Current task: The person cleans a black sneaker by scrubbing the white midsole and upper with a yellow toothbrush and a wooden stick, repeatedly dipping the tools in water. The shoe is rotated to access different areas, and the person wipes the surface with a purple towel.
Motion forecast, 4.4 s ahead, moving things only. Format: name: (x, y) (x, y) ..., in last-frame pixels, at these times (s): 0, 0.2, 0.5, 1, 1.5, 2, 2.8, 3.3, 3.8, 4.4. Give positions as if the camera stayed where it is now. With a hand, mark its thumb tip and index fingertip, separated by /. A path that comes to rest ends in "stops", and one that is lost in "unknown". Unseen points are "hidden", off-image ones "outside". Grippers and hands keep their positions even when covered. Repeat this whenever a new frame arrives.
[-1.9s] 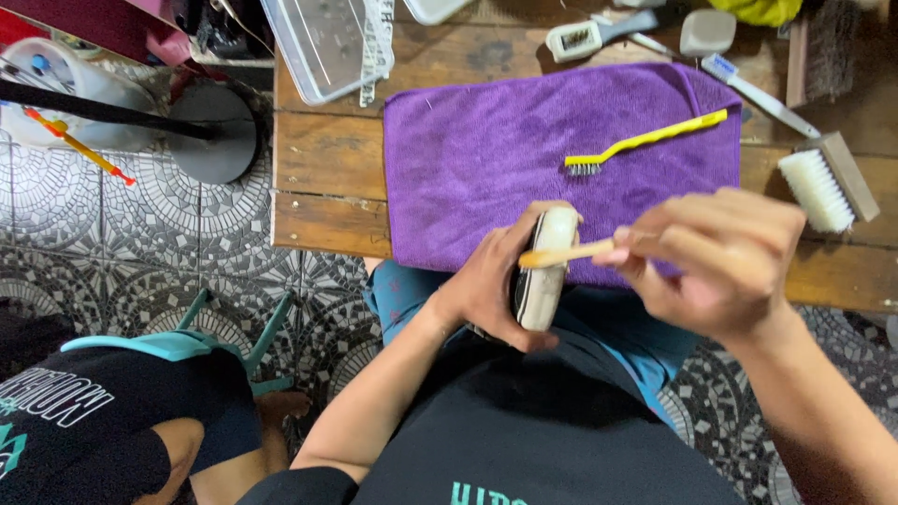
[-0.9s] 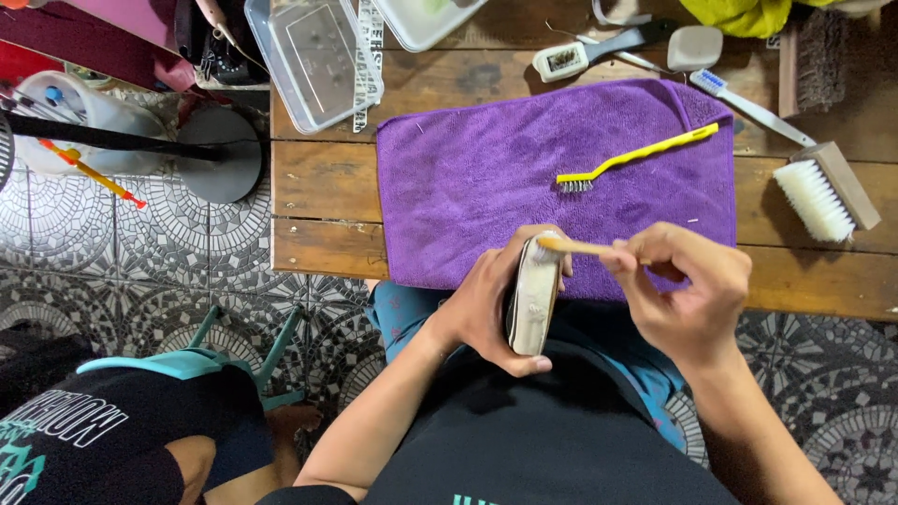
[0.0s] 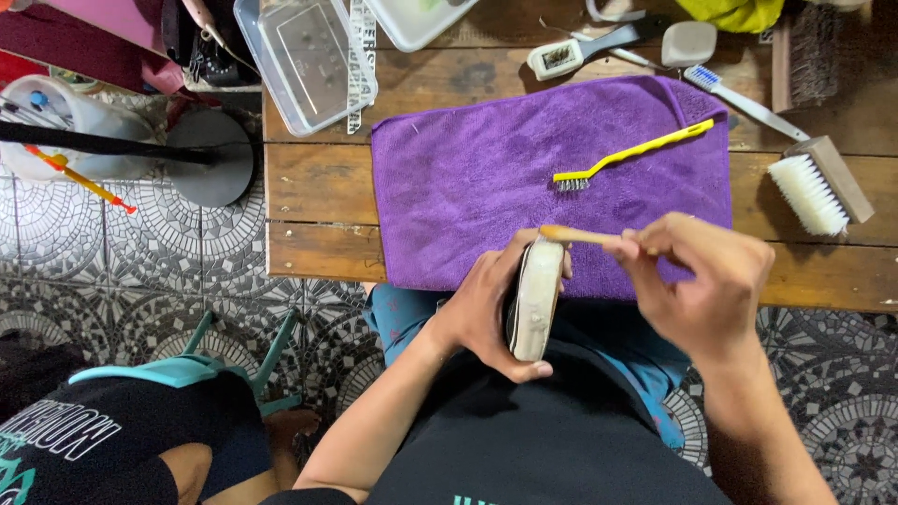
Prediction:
wooden toothbrush: (615, 241) (626, 240) (628, 245) (621, 243) (620, 237) (616, 255) (570, 317) (693, 189) (671, 223) (671, 223)
yellow brush: (634, 150) (634, 150) (634, 150) (634, 150) (634, 150) (634, 150) (634, 150) (634, 150) (630, 156) outside
left hand: (553, 370)/(560, 261) (556, 368)/(561, 250) (556, 367)/(562, 253) (558, 369)/(562, 253) (559, 367)/(566, 245) (555, 370)/(569, 218) stops
right hand: (614, 239)/(640, 262) (613, 239)/(640, 262) (618, 243)/(647, 273) (609, 235)/(636, 260) (600, 229)/(638, 246) (611, 243)/(645, 270) (578, 293)/(609, 305) (701, 172)/(717, 193) (621, 156)/(628, 154) outside

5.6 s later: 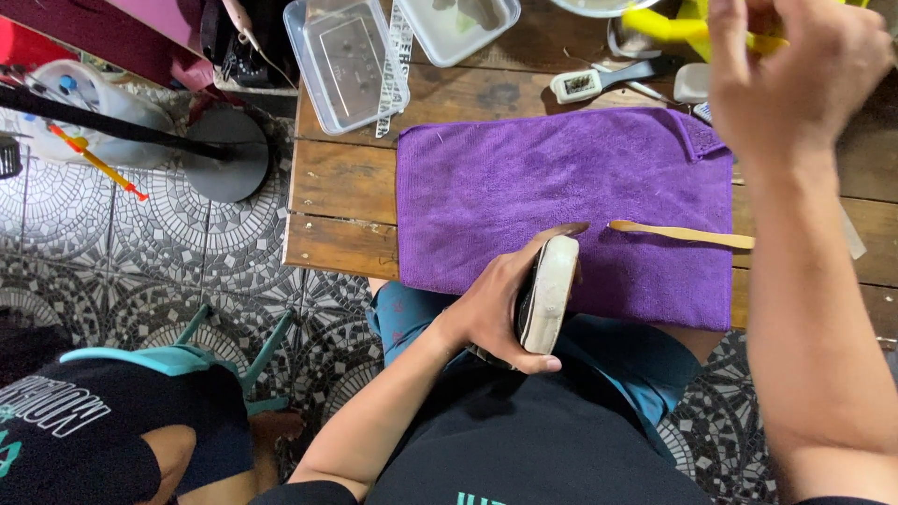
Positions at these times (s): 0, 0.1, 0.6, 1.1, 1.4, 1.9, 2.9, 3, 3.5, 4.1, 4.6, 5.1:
yellow brush: (716, 35) (677, 121) (634, 228) (616, 211) (607, 252) (603, 251) (614, 236) (606, 267) (627, 247) (615, 280) (616, 246) (616, 231)
left hand: (559, 364)/(577, 231) (558, 367)/(580, 227) (552, 366)/(578, 237) (552, 360)/(571, 235) (553, 363)/(577, 239) (548, 356)/(566, 235) (546, 355)/(556, 230) (545, 356)/(566, 237) (543, 358)/(585, 264) (542, 357)/(578, 244) (552, 358)/(571, 246) (558, 358)/(577, 249)
right hand: outside/(753, 26) (701, 56)/(750, 140) (596, 214)/(661, 250) (577, 208)/(644, 232) (554, 285)/(613, 272) (538, 287)/(601, 266) (563, 263)/(636, 249) (547, 310)/(613, 291) (569, 276)/(645, 263) (543, 319)/(614, 295) (541, 283)/(622, 269) (558, 246)/(646, 247)

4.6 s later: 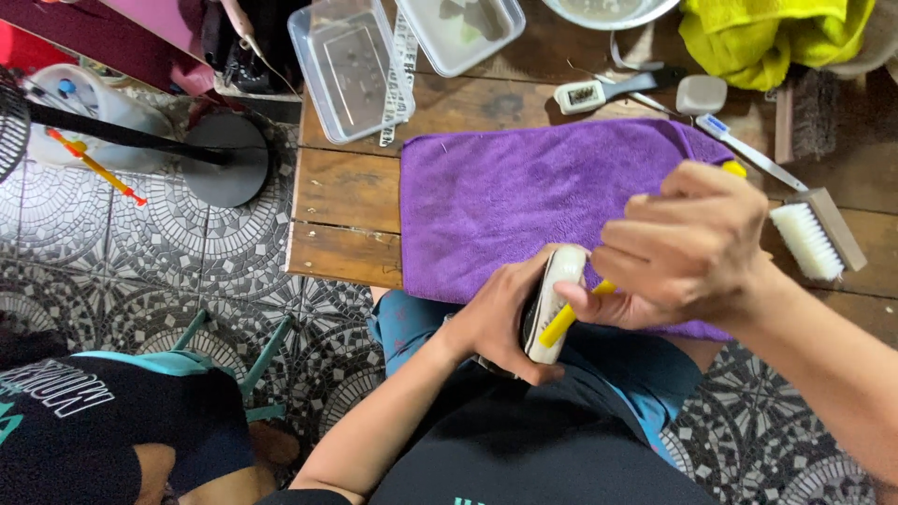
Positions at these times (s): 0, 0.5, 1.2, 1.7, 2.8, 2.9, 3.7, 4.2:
yellow brush: (631, 261) (634, 245) (638, 246) (629, 253) (649, 207) (624, 269) (651, 242) (640, 249)
right hand: (552, 295)/(632, 282) (569, 258)/(657, 260) (570, 257)/(649, 258) (571, 270)/(637, 283) (579, 196)/(663, 227) (566, 255)/(628, 270) (624, 207)/(672, 257) (605, 223)/(654, 263)

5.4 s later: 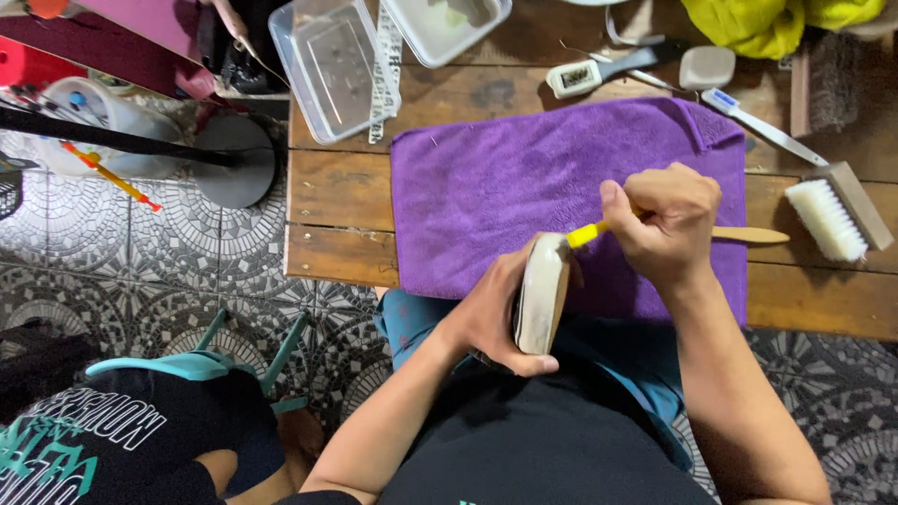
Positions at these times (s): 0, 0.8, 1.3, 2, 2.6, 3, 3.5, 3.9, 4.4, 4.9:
black sneaker with white sole: (537, 296) (538, 298) (540, 294) (539, 296) (535, 298) (535, 296) (531, 298) (536, 298) (539, 302) (558, 304)
yellow brush: (634, 215) (633, 218) (632, 216) (630, 213) (611, 256) (629, 220) (616, 221) (676, 194) (632, 225) (628, 226)
left hand: (557, 370)/(572, 260) (552, 364)/(563, 263) (553, 363)/(565, 258) (560, 362)/(570, 268) (552, 373)/(565, 270) (556, 365)/(573, 273) (548, 368)/(569, 274) (552, 367)/(578, 270) (555, 372)/(565, 263) (584, 373)/(577, 250)
right hand: (599, 186)/(645, 230) (605, 188)/(650, 237) (605, 186)/(653, 230) (610, 178)/(658, 223) (581, 225)/(640, 270) (614, 183)/(662, 234) (592, 187)/(643, 230) (665, 145)/(689, 217) (614, 181)/(674, 244) (587, 194)/(652, 222)

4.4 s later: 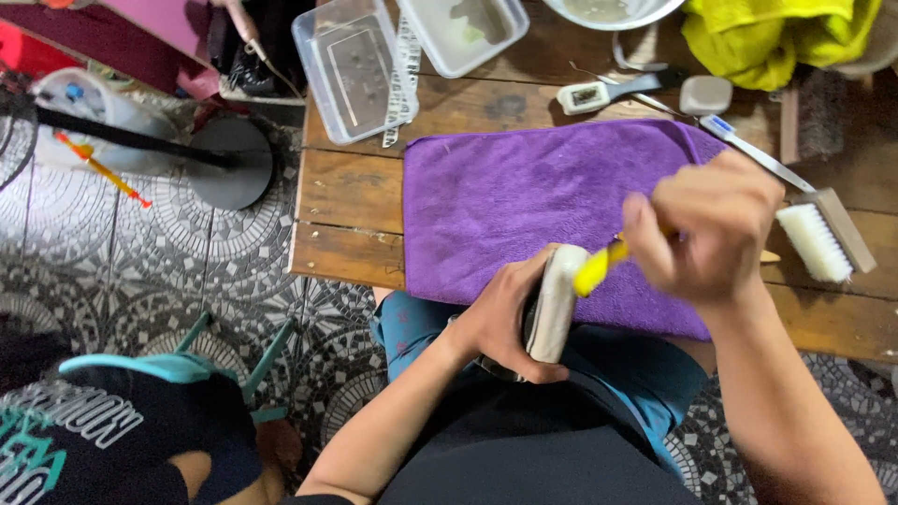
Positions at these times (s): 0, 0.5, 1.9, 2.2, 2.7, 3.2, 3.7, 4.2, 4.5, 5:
black sneaker with white sole: (550, 306) (569, 309) (568, 312) (567, 312) (564, 307) (558, 309) (559, 309) (608, 324) (607, 323) (602, 315)
yellow brush: (648, 231) (593, 236) (571, 193) (589, 191) (625, 203) (656, 223) (688, 221) (751, 290) (779, 276) (755, 277)
left hand: (564, 375)/(576, 269) (594, 376)/(588, 257) (588, 377)/(576, 246) (585, 377)/(572, 245) (580, 377)/(577, 248) (572, 378)/(579, 267) (578, 375)/(591, 269) (640, 382)/(614, 263) (635, 386)/(613, 264) (627, 380)/(607, 256)
right hand: (633, 188)/(687, 251) (606, 200)/(667, 230) (590, 168)/(631, 183) (585, 170)/(640, 187) (596, 191)/(634, 227) (607, 197)/(640, 248) (638, 187)/(669, 247) (709, 271)/(743, 303) (733, 238)/(779, 285) (717, 248)/(761, 285)

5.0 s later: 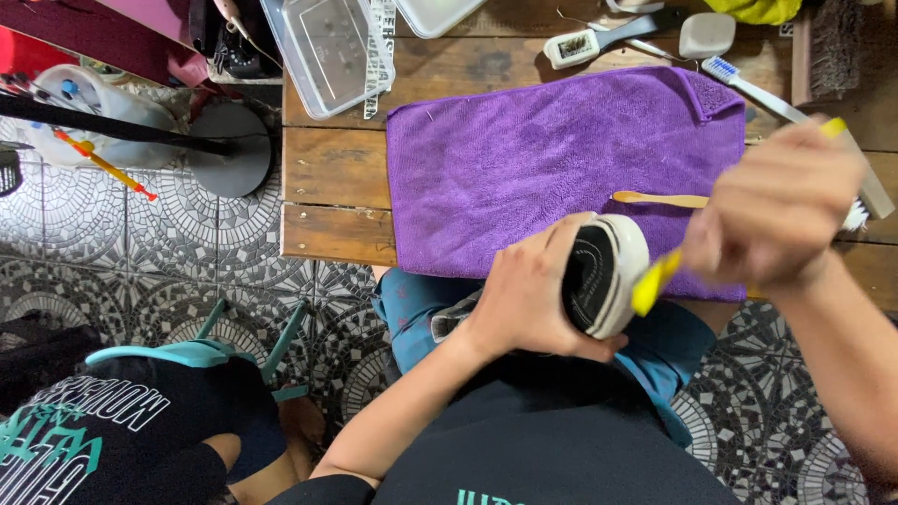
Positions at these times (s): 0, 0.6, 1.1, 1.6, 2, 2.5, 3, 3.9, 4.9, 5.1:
black sneaker with white sole: (592, 281) (563, 275) (553, 263) (555, 275) (566, 278) (632, 240) (559, 172) (556, 164) (566, 190) (561, 182)
yellow brush: (723, 229) (661, 231) (683, 198) (655, 158) (656, 198) stops
purple towel: (564, 177) (564, 177) (564, 177) (564, 177) (568, 189) (590, 205) (584, 227) (576, 227) (567, 222) (570, 220)
left hand: (619, 346)/(596, 218) (584, 341)/(588, 226) (566, 331)/(570, 201) (581, 343)/(599, 227) (605, 335)/(598, 213) (689, 301)/(630, 184) (664, 208)/(627, 120) (674, 182)/(630, 122) (690, 166)/(625, 125) (686, 163)/(625, 125)
right hand: (708, 202)/(757, 239) (632, 234)/(673, 245) (652, 182)/(685, 197) (628, 149)/(649, 154) (701, 108)/(710, 93) (765, 59)/(758, 68) (710, 52)/(689, 68) (737, 58)/(714, 72) (723, 55)/(702, 65) (707, 82)/(688, 78)

